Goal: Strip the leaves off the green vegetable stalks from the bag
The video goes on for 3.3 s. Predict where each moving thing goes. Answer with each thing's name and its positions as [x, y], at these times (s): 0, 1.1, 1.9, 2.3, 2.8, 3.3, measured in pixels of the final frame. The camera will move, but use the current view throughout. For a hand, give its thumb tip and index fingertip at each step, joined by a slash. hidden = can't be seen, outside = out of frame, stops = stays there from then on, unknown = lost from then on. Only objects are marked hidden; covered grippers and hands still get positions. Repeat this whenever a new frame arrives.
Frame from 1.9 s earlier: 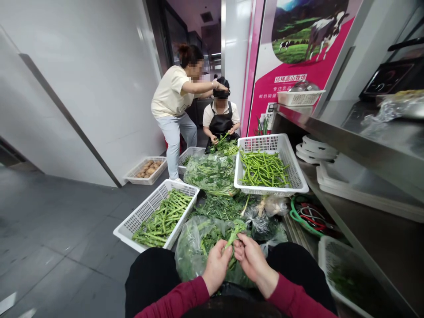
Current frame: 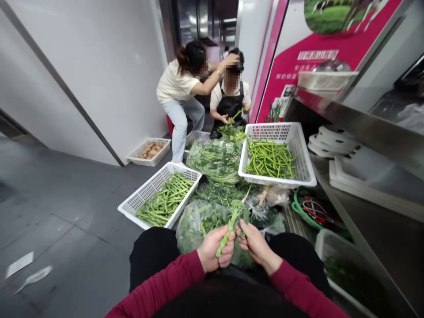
short green stalk with floret: [230, 227] [219, 220] [211, 216] [213, 216] [212, 218] [214, 221]
left hand: [229, 225]/[232, 240] [219, 220]/[222, 232] [209, 213]/[213, 225] [213, 214]/[217, 225] [211, 216]/[215, 228] [214, 219]/[218, 231]
right hand: [238, 219]/[238, 227] [223, 217]/[229, 218] [222, 185]/[225, 191] [222, 198]/[222, 198] [213, 219]/[216, 218] [218, 209]/[222, 208]

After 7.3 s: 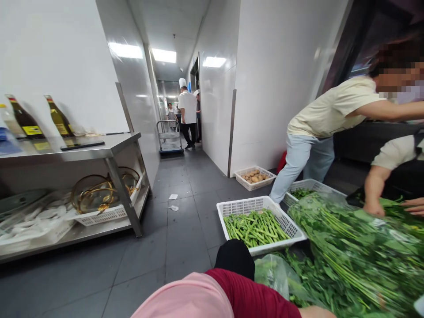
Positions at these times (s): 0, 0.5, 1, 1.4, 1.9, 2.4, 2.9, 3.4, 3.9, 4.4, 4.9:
short green stalk with floret: hidden [329, 311] [329, 284] [336, 297] outside outside outside [356, 307] [320, 276] [326, 297] [338, 296]
thick leafy green stalk: hidden outside [374, 281] [382, 312] [376, 311] outside outside outside [345, 272] [360, 299] outside

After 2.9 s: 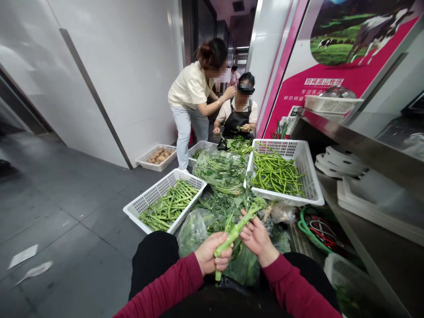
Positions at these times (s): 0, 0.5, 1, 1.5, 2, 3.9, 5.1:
short green stalk with floret: [223, 248] [224, 228] [208, 222] [213, 236] [218, 228] hidden hidden
thick leafy green stalk: [237, 230] [241, 222] [219, 205] [226, 218] [234, 220] hidden hidden
left hand: [227, 233]/[231, 246] [232, 229]/[228, 234] [212, 213]/[214, 220] [219, 224]/[217, 230] [225, 232]/[222, 235] [187, 202]/[187, 205] [216, 214]/[221, 216]
right hand: [245, 214]/[247, 217] [215, 238]/[223, 246] [230, 190]/[229, 196] [232, 206]/[236, 209] [240, 211]/[246, 215] [236, 225]/[237, 224] [227, 227]/[230, 230]

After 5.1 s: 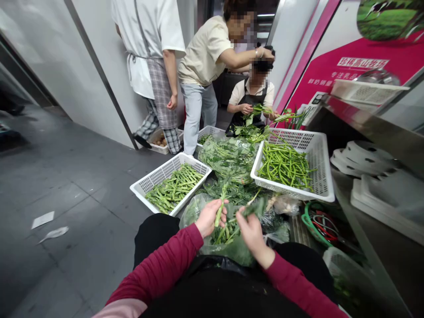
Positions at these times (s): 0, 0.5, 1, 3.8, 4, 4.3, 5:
green stalk with small leaves: [221, 207] [233, 207] [224, 204] [234, 220] [237, 216] [239, 213] [240, 218]
left hand: [224, 200]/[228, 202] [232, 207]/[233, 211] [223, 201]/[225, 207] [236, 237]/[233, 229] [238, 227]/[235, 228] [237, 220]/[239, 230] [233, 218]/[237, 235]
right hand: [236, 214]/[238, 217] [239, 202]/[244, 210] [232, 213]/[236, 219] unknown

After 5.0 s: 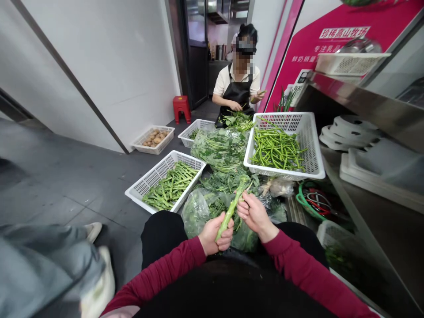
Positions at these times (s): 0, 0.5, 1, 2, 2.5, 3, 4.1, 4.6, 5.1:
green stalk with small leaves: [231, 210] [240, 220] [216, 200] [211, 200] hidden hidden hidden hidden hidden
left hand: [225, 211]/[230, 227] [230, 220]/[229, 239] [214, 205]/[219, 213] [208, 203]/[214, 211] unknown
right hand: [242, 194]/[239, 196] [224, 214]/[229, 219] [227, 177]/[232, 179] [235, 173]/[234, 180] [247, 188]/[247, 194] [248, 184]/[247, 189] [226, 182]/[230, 190] [220, 186]/[224, 193] [216, 210]/[216, 213]

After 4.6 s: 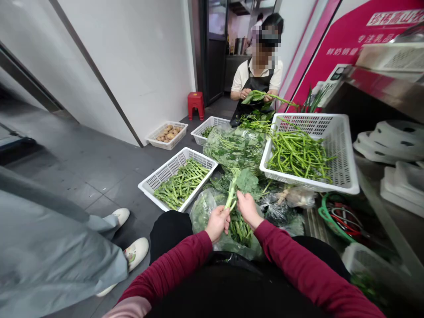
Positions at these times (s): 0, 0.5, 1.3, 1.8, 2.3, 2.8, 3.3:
pale green stalk with broad leaf: [231, 192] [215, 192] [233, 188] [231, 191] [230, 193] [224, 189] [230, 194]
left hand: [231, 209]/[229, 213] [217, 200]/[222, 206] [227, 207]/[227, 213] [225, 209]/[223, 213] [220, 208]/[219, 206] [224, 206]/[223, 216] [230, 216]/[224, 219]
right hand: [236, 191]/[239, 199] [230, 217]/[229, 219] [237, 188]/[239, 190] [242, 195]/[239, 194] [235, 189]/[239, 199] [220, 214]/[221, 219] [239, 180]/[244, 185]

